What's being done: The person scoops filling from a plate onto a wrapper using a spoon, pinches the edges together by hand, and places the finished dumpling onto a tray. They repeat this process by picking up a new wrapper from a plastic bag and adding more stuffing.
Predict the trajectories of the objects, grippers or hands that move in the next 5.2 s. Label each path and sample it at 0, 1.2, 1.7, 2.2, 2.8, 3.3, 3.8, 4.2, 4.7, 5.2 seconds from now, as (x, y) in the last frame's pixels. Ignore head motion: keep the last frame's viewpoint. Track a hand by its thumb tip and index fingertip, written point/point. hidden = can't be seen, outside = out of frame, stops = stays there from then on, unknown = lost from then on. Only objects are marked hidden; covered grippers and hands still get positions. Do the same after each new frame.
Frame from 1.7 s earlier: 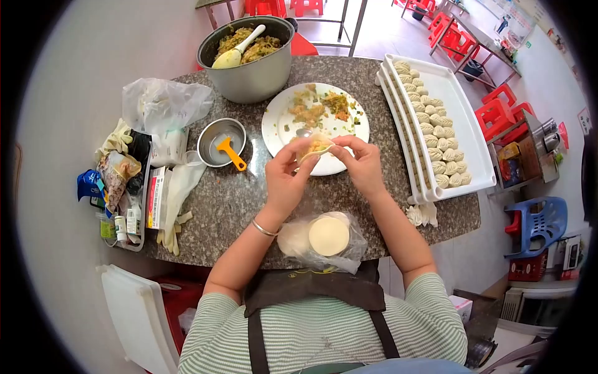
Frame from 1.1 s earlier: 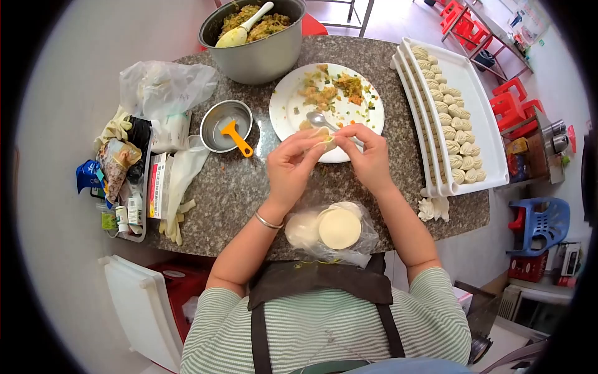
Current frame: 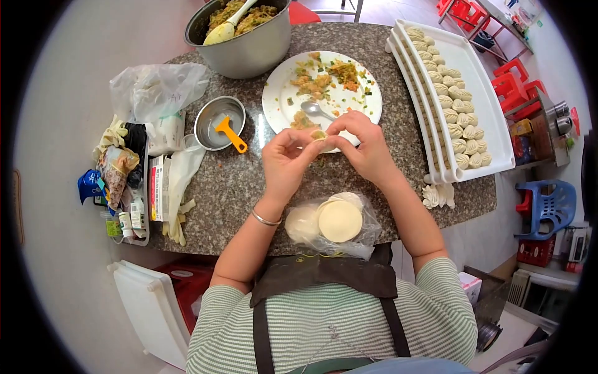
pleated dumpling: (320, 139) (326, 145) (330, 147) (331, 149) (331, 150) (327, 147) (327, 146) (330, 142) (337, 153) (453, 64)
left hand: (317, 144)/(316, 133) (320, 144)/(318, 133) (322, 145)/(322, 136) (322, 147)/(324, 139) (323, 147)/(324, 141) (318, 143)/(318, 137) (319, 143)/(323, 134) (315, 140)/(324, 126) (317, 141)/(326, 128) (342, 213)/(342, 203)
right hand: (331, 138)/(335, 134) (333, 138)/(337, 136) (332, 138)/(336, 134) (332, 138)/(336, 135) (331, 141)/(335, 137) (329, 138)/(331, 136) (331, 135)/(334, 132) (341, 127)/(339, 125) (338, 174)/(333, 134) (449, 61)/(448, 56)

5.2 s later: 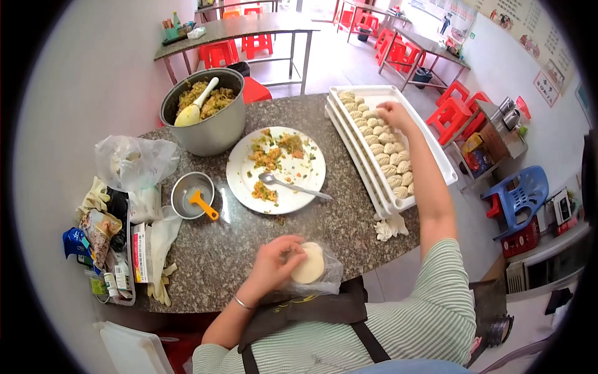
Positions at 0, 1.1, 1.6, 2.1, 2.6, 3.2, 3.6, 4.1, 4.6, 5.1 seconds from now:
round dumpling wrapper: (306, 266) (299, 265) (299, 265) (302, 257) (266, 242) (264, 235) (261, 234) (254, 219) (255, 221) (254, 231)
metal spoon: (293, 187) (284, 190) (282, 188) (284, 183) (305, 218) (304, 224) (292, 230) (290, 204) (287, 199) (284, 184)
left hand: (303, 254)/(302, 247) (291, 254)/(291, 248) (289, 256)/(289, 251) (291, 261)/(293, 257) (248, 236)/(251, 230) (251, 235)/(261, 228) (247, 232)/(262, 226) (242, 221)/(251, 211) (247, 224)/(252, 213) (247, 233)/(253, 223)
right hand: (377, 113)/(377, 109) (312, 204)/(307, 187) (305, 200)/(299, 184) (310, 192)/(303, 185) (340, 222)/(332, 215) (335, 226)/(328, 222) (325, 235)/(319, 231) (327, 218)/(320, 211) (324, 214)/(315, 206) (311, 190)/(303, 184)

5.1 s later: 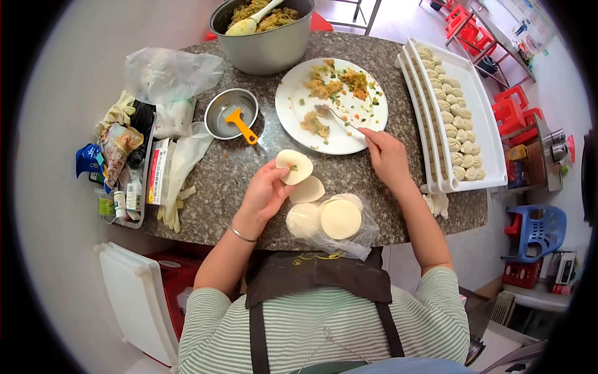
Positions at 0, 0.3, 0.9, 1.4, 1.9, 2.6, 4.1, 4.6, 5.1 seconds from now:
round dumpling wrapper: (293, 166) (299, 155) (308, 158) (312, 130) (322, 123) (330, 126) (339, 137) stops
metal spoon: (344, 122) (335, 139) (335, 167) (343, 142) (355, 120) stops
left hand: (286, 167)/(295, 157) (287, 154)/(299, 146) (292, 155)/(306, 148) (293, 122)/(309, 115) (320, 126)/(318, 110) (324, 136)/(327, 125) (331, 144)/(331, 135) stops
right hand: (371, 138)/(363, 127) (359, 156)/(352, 145) (360, 194)/(353, 179) (375, 166)/(366, 156) (358, 137)/(361, 125) (343, 128)/(341, 124) (350, 132)/(349, 132) (348, 132)/(349, 133) (343, 137)/(344, 136)

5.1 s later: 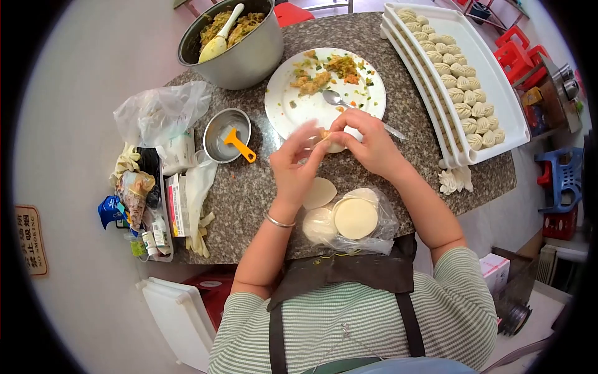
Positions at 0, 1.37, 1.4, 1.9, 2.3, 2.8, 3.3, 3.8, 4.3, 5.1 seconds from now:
round dumpling wrapper: (332, 140) (335, 140) (335, 140) (334, 140) (331, 144) (335, 147) (328, 144) (326, 146) (333, 147) (445, 29)
left hand: (324, 144)/(321, 132) (325, 145)/(326, 135) (325, 145)/(326, 136) (323, 143)/(323, 133) (322, 143)/(321, 134) (324, 145)/(325, 138) (319, 140)/(324, 135) (319, 142)/(321, 134) (314, 141)/(333, 135) (313, 194)/(312, 176)
right hand: (335, 136)/(337, 134) (336, 132)/(340, 129) (336, 133)/(339, 130) (337, 130)/(339, 130) (330, 137)/(332, 134) (332, 135)/(335, 135) (331, 134)/(333, 133) (329, 136)/(331, 134) (343, 130)/(337, 127) (443, 28)/(443, 22)

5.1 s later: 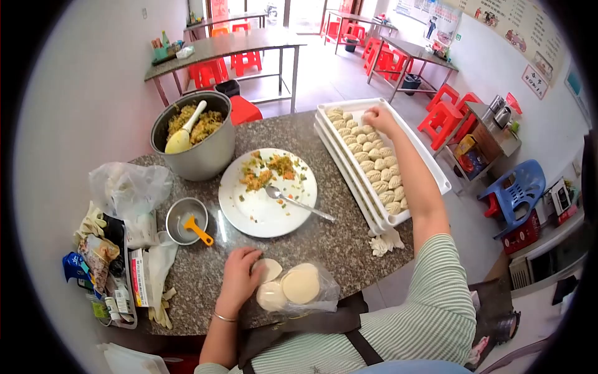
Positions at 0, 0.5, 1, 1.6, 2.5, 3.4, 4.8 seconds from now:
round dumpling wrapper: (267, 270) (273, 268) (251, 251) (254, 254) (258, 241) (250, 235) (270, 220)
metal spoon: (299, 204) (299, 204) (291, 199) (276, 188) (280, 238) (280, 237) (284, 204)
left hand: (263, 269)/(261, 255) (266, 261)/(264, 260) (240, 250)/(244, 242) (245, 256)/(250, 243) (240, 241)/(254, 231) (232, 233)/(246, 222) (268, 227)/(267, 219)
right hand: (365, 119)/(365, 114) (354, 125)/(350, 116) (308, 213)/(303, 196) (294, 201)/(287, 195) (302, 248)/(291, 241) (306, 249)/(293, 239) (279, 215)/(279, 214)

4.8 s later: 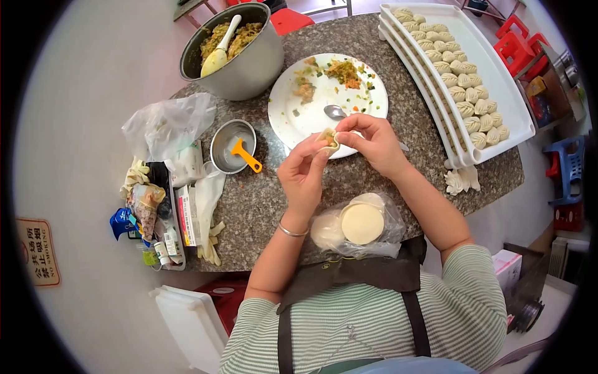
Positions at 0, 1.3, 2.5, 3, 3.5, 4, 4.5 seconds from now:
round dumpling wrapper: (328, 141) (332, 149) (337, 150) stops

